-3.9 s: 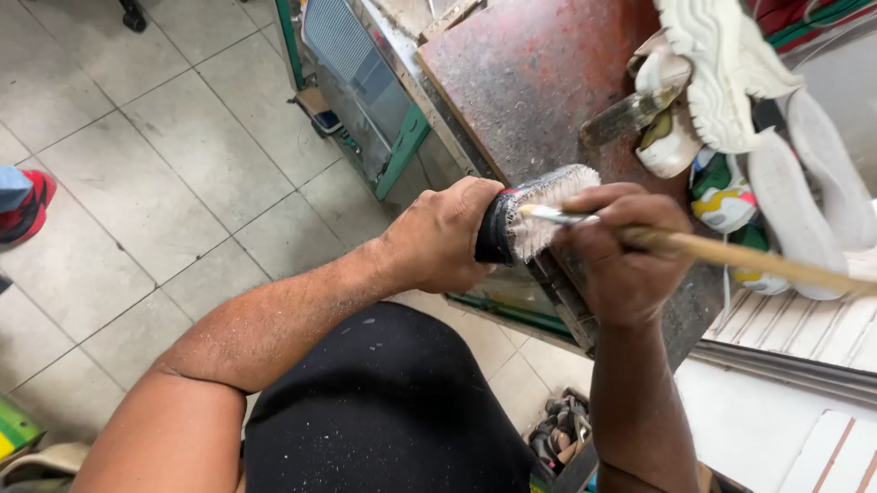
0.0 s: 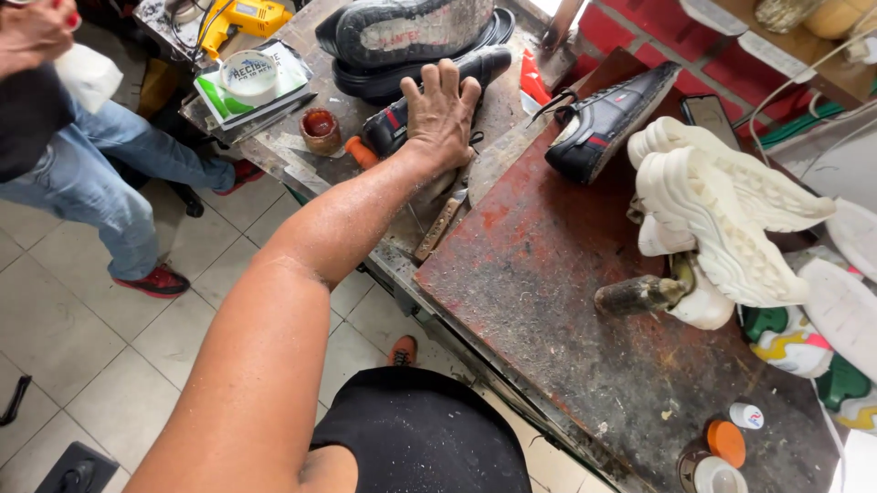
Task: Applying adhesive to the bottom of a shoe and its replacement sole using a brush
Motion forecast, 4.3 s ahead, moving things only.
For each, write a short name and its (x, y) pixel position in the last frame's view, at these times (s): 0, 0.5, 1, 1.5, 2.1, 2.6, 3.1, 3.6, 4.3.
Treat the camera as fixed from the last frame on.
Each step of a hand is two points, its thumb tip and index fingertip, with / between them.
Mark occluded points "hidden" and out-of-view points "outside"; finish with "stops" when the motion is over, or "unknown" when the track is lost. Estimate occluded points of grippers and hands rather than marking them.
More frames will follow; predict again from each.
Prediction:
black sneaker with red stripe: (432, 101) (449, 105) (496, 202) (601, 356) (586, 360) (461, 392) outside outside outside
left hand: (469, 152)/(464, 90) (457, 142)/(479, 77) (461, 246)/(399, 198) (607, 365)/(591, 312) (553, 379)/(596, 322) (478, 468)/(488, 388) outside/(473, 450) outside/(484, 440) outside

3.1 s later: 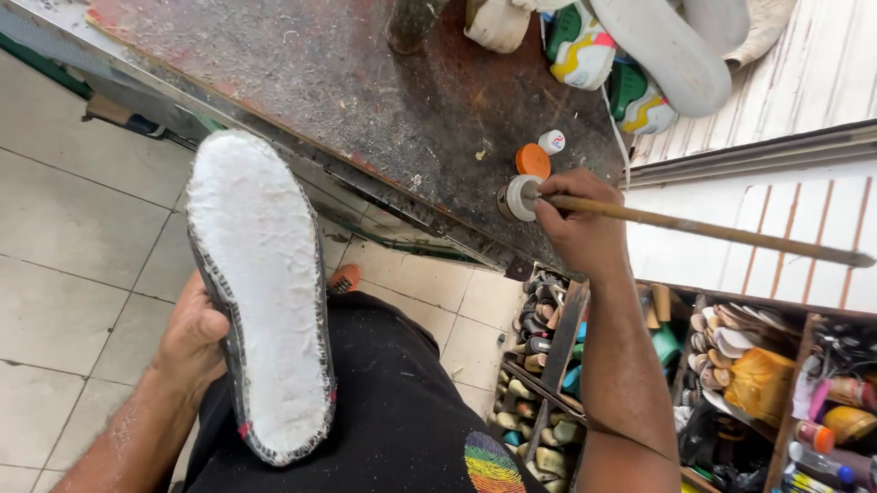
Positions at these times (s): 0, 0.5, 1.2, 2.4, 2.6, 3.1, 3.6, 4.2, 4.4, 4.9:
black sneaker with red stripe: (260, 294) (311, 300) (456, 393) outside outside outside stops
long wooden-handled brush: (699, 229) (677, 191) (652, 202) (603, 468) (604, 447) (601, 450) (587, 428) (608, 418) (608, 430) (621, 449)
left hand: (228, 322)/(266, 237) (260, 280)/(281, 225) (450, 397)/(401, 315) outside outside/(421, 490) outside/(423, 469) stops
right hand: (541, 201)/(539, 196) (582, 191)/(596, 178) (630, 218)/(653, 198) outside/(523, 485) (514, 489)/(530, 467) (533, 490)/(546, 482) (499, 471)/(515, 452) (514, 454)/(526, 447) (516, 462)/(530, 463) (528, 481)/(543, 477)

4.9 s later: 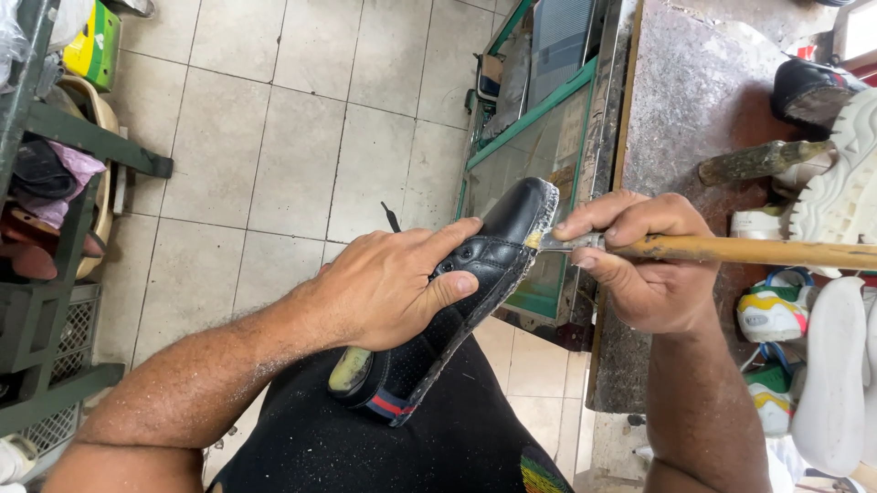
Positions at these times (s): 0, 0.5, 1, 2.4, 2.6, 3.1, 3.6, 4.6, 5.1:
black sneaker with red stripe: (449, 301) (445, 297) (435, 297) (436, 310) (434, 310) (428, 297) (395, 265) (493, 321) (479, 305)
long wooden-handled brush: (719, 249) (667, 297) (635, 352) (708, 215) (700, 225) (645, 368) (862, 378) (722, 374) (648, 328)
left hand: (472, 276)/(475, 219) (464, 268)/(469, 218) (451, 262)/(454, 217) (455, 279)/(460, 226) (453, 279)/(463, 229) (432, 259)/(448, 222) (393, 230)/(413, 198) (505, 294)/(505, 249) (490, 283)/(495, 228)
right hand: (586, 241)/(613, 237) (549, 289)/(582, 285) (512, 307)/(525, 320) (575, 211)/(605, 206) (566, 228)/(592, 222) (487, 354)/(495, 347) (695, 308)/(704, 303) (688, 378)/(705, 364) (553, 327)/(569, 318)

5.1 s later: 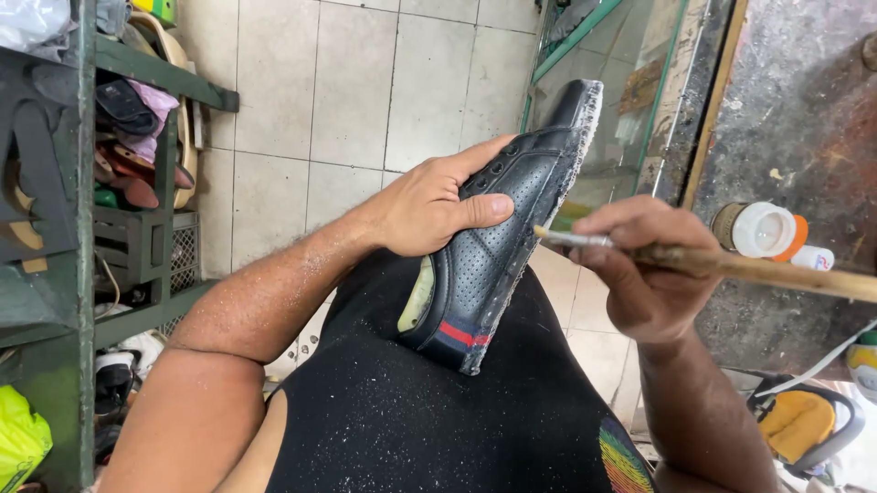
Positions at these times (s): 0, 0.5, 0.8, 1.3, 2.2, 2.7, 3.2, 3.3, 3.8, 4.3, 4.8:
black sneaker with red stripe: (500, 233) (481, 226) (489, 230) (486, 229) (493, 242) (497, 248) (504, 260) (500, 264) (505, 253) (493, 227) (500, 201)
long wooden-handled brush: (719, 264) (657, 323) (679, 235) (670, 368) (729, 353) (817, 339) outside outside (859, 210) (671, 288) outside
left hand: (508, 205)/(527, 138) (484, 191)/(501, 130) (492, 196)/(505, 131) (494, 201)/(512, 137) (505, 211)/(528, 139) (514, 222)/(545, 141) (522, 239)/(552, 153) (522, 242)/(553, 157) (515, 238)/(550, 149) (494, 207)/(527, 143) (449, 246)/(498, 153)
right hand: (587, 260)/(608, 250) (528, 313)/(547, 311) (573, 240)/(595, 222) (540, 330)/(541, 340) (581, 260)/(582, 278) (621, 228)/(634, 241) (719, 129)/(746, 138) (715, 139)/(746, 141) (653, 214)/(666, 213) (544, 307)/(544, 311) (833, 272)/(848, 273)

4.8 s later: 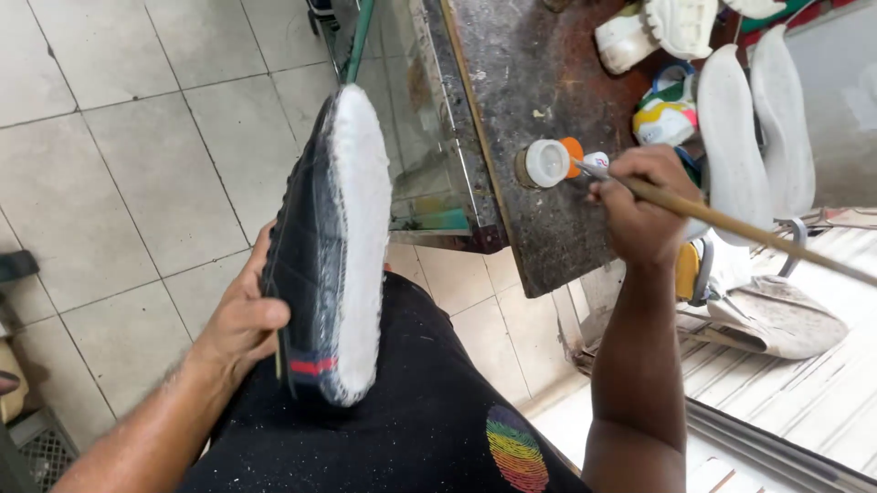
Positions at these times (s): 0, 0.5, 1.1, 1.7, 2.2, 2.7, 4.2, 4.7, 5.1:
black sneaker with red stripe: (326, 253) (447, 122) (469, 128) (478, 135) (479, 132) (482, 133) (485, 136) stops
long wooden-handled brush: (726, 223) (744, 166) (714, 203) (666, 141) (654, 197) (667, 112) (665, 149) (680, 92) (675, 135)
left hand: (295, 322)/(304, 211) (416, 127)/(410, 94) (444, 118)/(425, 99) (464, 136)/(436, 105) (477, 129)/(447, 103) (473, 129)/(444, 104) (466, 138)/(434, 111) stops
right hand: (606, 176)/(613, 173) (592, 158)/(611, 152) (657, 202)/(670, 185) (556, 133)/(579, 130) (535, 208)/(564, 205) (556, 128)/(587, 120) (547, 168)/(586, 156) (562, 101)/(595, 92) (546, 166)/(581, 164)

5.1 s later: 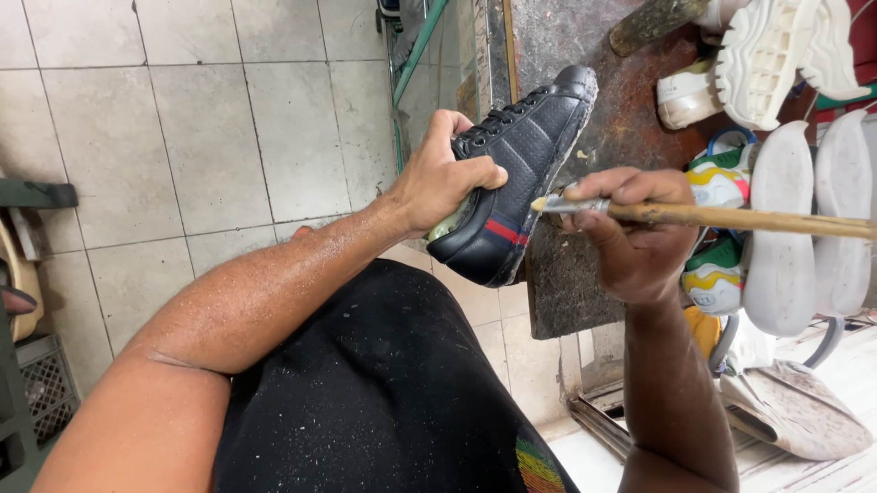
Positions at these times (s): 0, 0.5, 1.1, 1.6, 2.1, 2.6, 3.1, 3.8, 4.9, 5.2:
black sneaker with red stripe: (518, 175) (511, 171) (520, 90) (517, 74) (498, 126) (355, 166) (315, 196) (329, 229) (296, 191) (307, 225)
long wooden-handled brush: (719, 216) (745, 166) (779, 249) (777, 240) (808, 287) (651, 162) (580, 196) (605, 369) (585, 241) (570, 156)
left hand: (501, 176)/(475, 137) (494, 170)/(470, 136) (453, 152)/(495, 28) (511, 148)/(495, 17) (502, 195)/(515, 85) (366, 233)/(366, 167) (329, 258)/(321, 178) (356, 299)/(321, 174) (302, 295)/(331, 234) (286, 366)/(342, 267)
right hand: (575, 217)/(613, 223) (606, 131)/(640, 141) (615, 212)/(623, 206) (634, 209)/(647, 206) (776, 272)/(765, 252) (505, 200)/(553, 153) (436, 238)/(495, 187) (428, 314)/(487, 317) (429, 264)/(493, 234) (423, 191)/(477, 171)

